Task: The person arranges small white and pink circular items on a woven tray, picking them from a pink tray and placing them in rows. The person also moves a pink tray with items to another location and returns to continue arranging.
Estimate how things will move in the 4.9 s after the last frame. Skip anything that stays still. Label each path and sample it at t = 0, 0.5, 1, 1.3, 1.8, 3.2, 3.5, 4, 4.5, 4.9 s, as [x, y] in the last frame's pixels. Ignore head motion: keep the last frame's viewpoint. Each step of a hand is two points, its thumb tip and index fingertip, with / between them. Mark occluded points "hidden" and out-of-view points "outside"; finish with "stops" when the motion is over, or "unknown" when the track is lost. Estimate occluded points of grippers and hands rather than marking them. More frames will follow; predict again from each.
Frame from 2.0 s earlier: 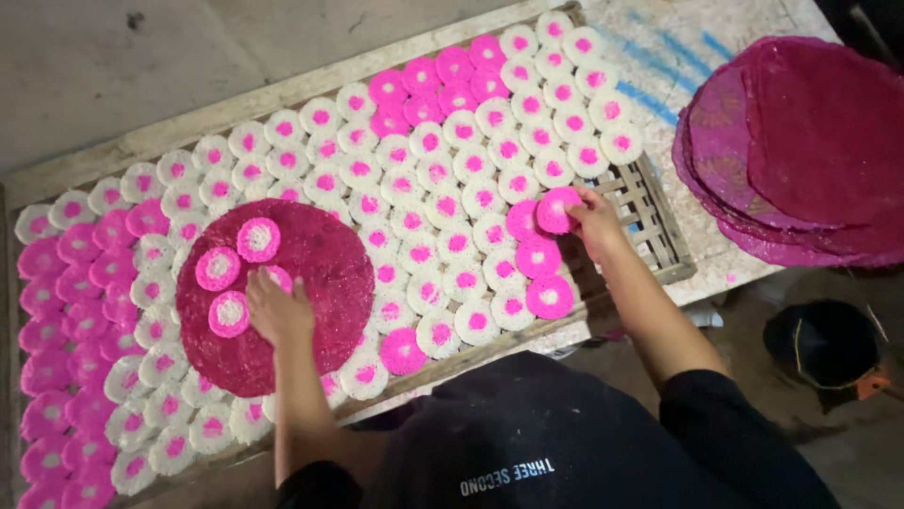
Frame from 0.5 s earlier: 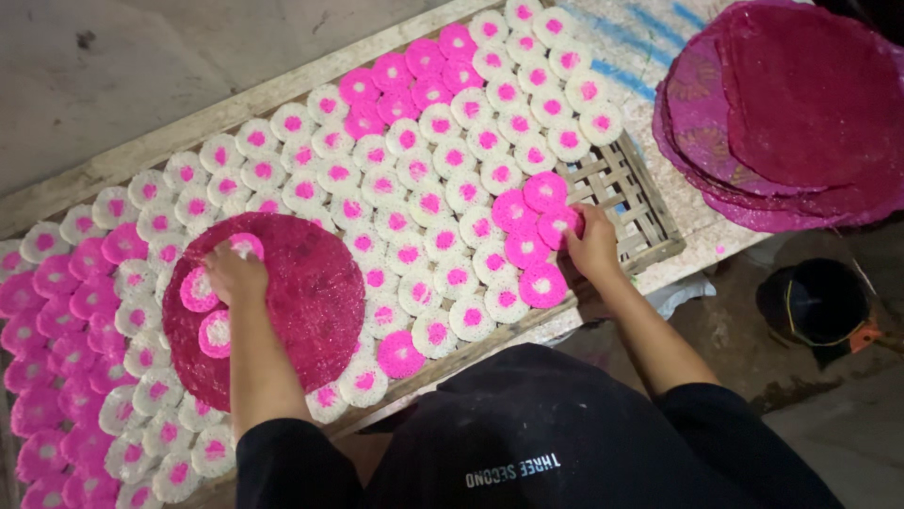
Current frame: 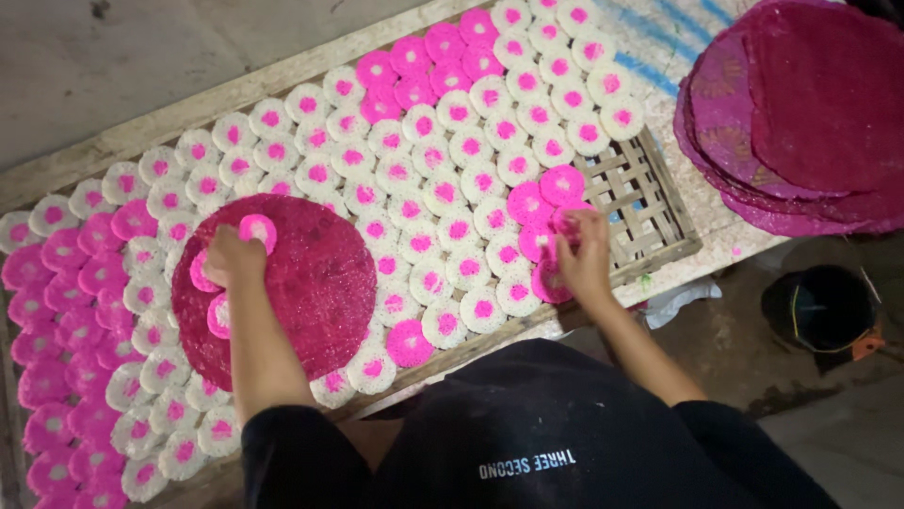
dark red round mesh mat: [274, 293] [274, 293] [274, 293] [274, 293] [274, 293] [274, 293] [274, 293] [274, 293] [238, 370] [447, 180]
pink disc with white center: [571, 221] [589, 209] stops
pink disc with white center: [257, 232] [510, 246] [591, 250] [591, 251] [573, 271] stops
pink disc with white center: [205, 270] [205, 270] [212, 256] [217, 260] [493, 242] hidden hidden hidden [594, 212] [594, 212]
pink disc with white center: [223, 315] [223, 315] [223, 315] [223, 315] [223, 315] [579, 190] [600, 163] [624, 191] stops
left hand: [253, 238]/[235, 239] [428, 267]/[416, 239] [217, 257]/[177, 262] [214, 265]/[203, 264] [456, 265]/[440, 235] [560, 189]/[551, 173] [583, 166]/[577, 152] [452, 223]/[433, 201] [345, 414]/[307, 420] [337, 395]/[314, 392]
right hand: [559, 239]/[565, 217] [532, 245]/[519, 244] [594, 251]/[603, 236] [590, 243]/[599, 221] [506, 233]/[494, 234] [586, 191]/[582, 175] [603, 166]/[608, 154] [530, 170]/[537, 147] [328, 259]/[327, 240] [537, 123]/[543, 116]

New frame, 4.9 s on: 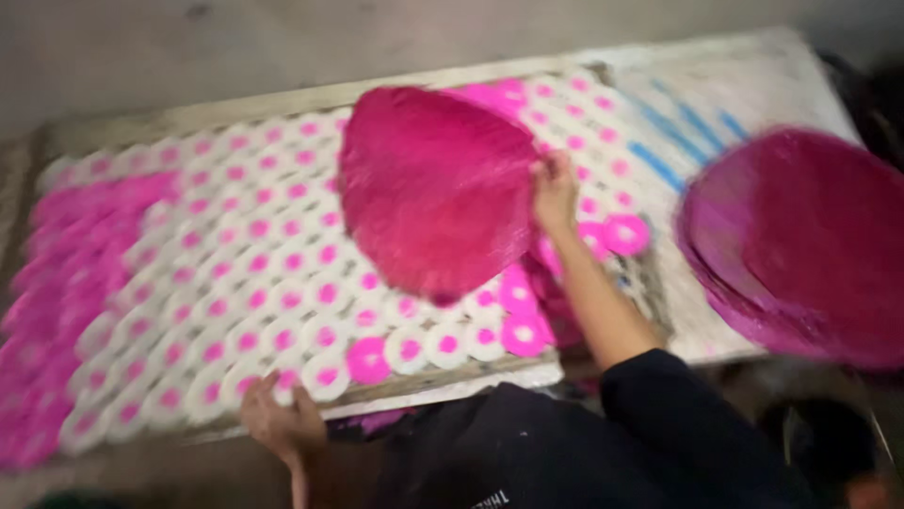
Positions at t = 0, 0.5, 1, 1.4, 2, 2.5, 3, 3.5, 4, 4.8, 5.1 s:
dark red round mesh mat: [439, 191] [729, 207] [738, 192] stops
left hand: [300, 384]/[278, 375] [334, 318]/[317, 299] [244, 434]/[220, 428] outside outside outside outside outside outside outside outside
right hand: [536, 167]/[542, 161] [828, 250]/[851, 252] [481, 273]/[476, 260] [139, 496]/[125, 486] outside outside outside outside outside outside outside

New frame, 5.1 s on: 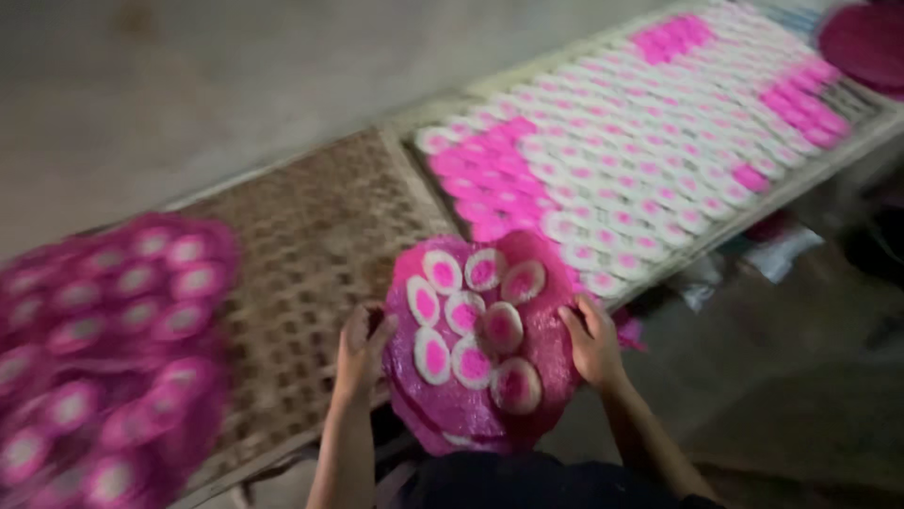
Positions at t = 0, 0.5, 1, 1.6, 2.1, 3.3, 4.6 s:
magenta round mesh mats: [480, 339] [660, 290] [755, 163] [708, 123] stops
white disc with pink center: [523, 281] [739, 251] [824, 119] [780, 105] [812, 89] [825, 90] [825, 90]
white disc with pink center: [503, 327] [714, 277] [822, 143] [807, 102] [774, 102] [888, 66] [859, 104]
white disc with pink center: [484, 269] [716, 228] [809, 97] [803, 47] [803, 47] [755, 64] [893, 27]
white disc with pink center: [442, 271] [668, 213] [754, 98] [730, 55] [730, 55] [730, 55] [733, 47]
left hand: [392, 319]/[392, 310] [605, 219]/[606, 211] [713, 112]/[707, 103] [801, 103]/[788, 90] [780, 95]/[764, 92] [759, 61]/[746, 47] [764, 35]/[748, 28]
right hand: [564, 309]/[567, 310] [794, 269]/[786, 271] [894, 135]/[890, 136] [817, 90]/[814, 83] [847, 67]/[839, 62] outside [897, 25]/outside

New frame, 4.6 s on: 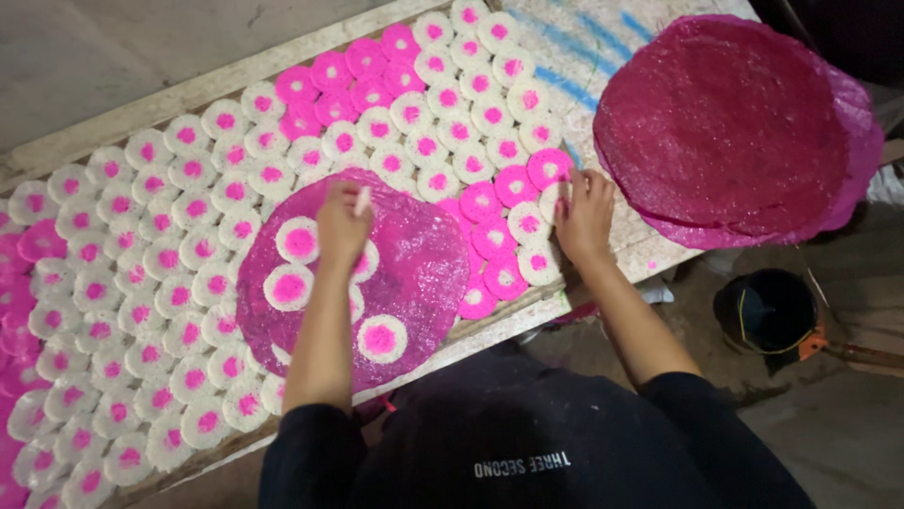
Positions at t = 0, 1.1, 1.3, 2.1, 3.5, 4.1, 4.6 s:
magenta round mesh mats: [353, 279] [352, 291] [358, 299] [374, 305] outside outside outside
white disc with pink center: [360, 202] [548, 240] [578, 246] stops
left hand: [371, 208]/[359, 191] [269, 337]/[239, 327] [272, 344]/[250, 339] [280, 361]/[255, 351] outside outside outside
right hand: [557, 204]/[565, 178] [540, 254]/[545, 228] [460, 267]/[458, 240] [424, 251]/[433, 233] outside outside/[193, 501] outside

